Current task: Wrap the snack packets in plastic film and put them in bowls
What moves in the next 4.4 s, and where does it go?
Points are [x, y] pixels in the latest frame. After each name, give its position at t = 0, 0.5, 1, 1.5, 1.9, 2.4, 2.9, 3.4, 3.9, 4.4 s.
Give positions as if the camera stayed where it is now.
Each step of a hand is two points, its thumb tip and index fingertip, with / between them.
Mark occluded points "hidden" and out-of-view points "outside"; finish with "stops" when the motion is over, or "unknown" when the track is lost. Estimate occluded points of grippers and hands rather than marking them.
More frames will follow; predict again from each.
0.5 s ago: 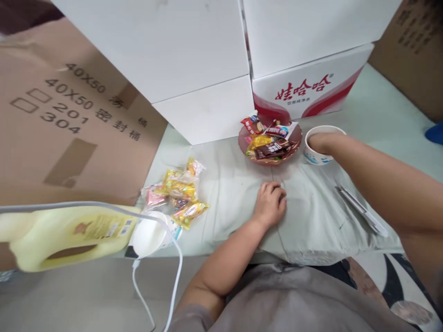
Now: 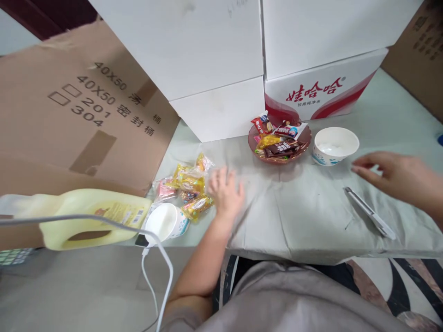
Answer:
yellow snack packet: [193, 184] [228, 179] [291, 195] [293, 197] [289, 193] [287, 197] [283, 199] [286, 203] [285, 235] [280, 137]
clear plastic film sheet: [195, 183] [230, 179] [289, 194] [294, 194] [293, 187] [282, 196] [277, 191] [274, 195] [285, 206] [291, 212]
left hand: [240, 184]/[236, 173] [235, 173]/[231, 172] [283, 190]/[284, 182] [281, 190]/[285, 182] [273, 180]/[272, 182] [280, 208]/[280, 190] [248, 168]/[245, 166] [268, 186]/[272, 186] [275, 201]/[277, 191] [275, 203]/[277, 191]
right hand: [350, 169]/[353, 168] [348, 210]/[345, 203] [351, 206]/[345, 192] [323, 202]/[313, 193] [331, 196]/[326, 186] [296, 207]/[292, 198] [298, 211]/[301, 213] [291, 191]/[282, 187] [289, 241]/[287, 229] [294, 144]/[287, 130]

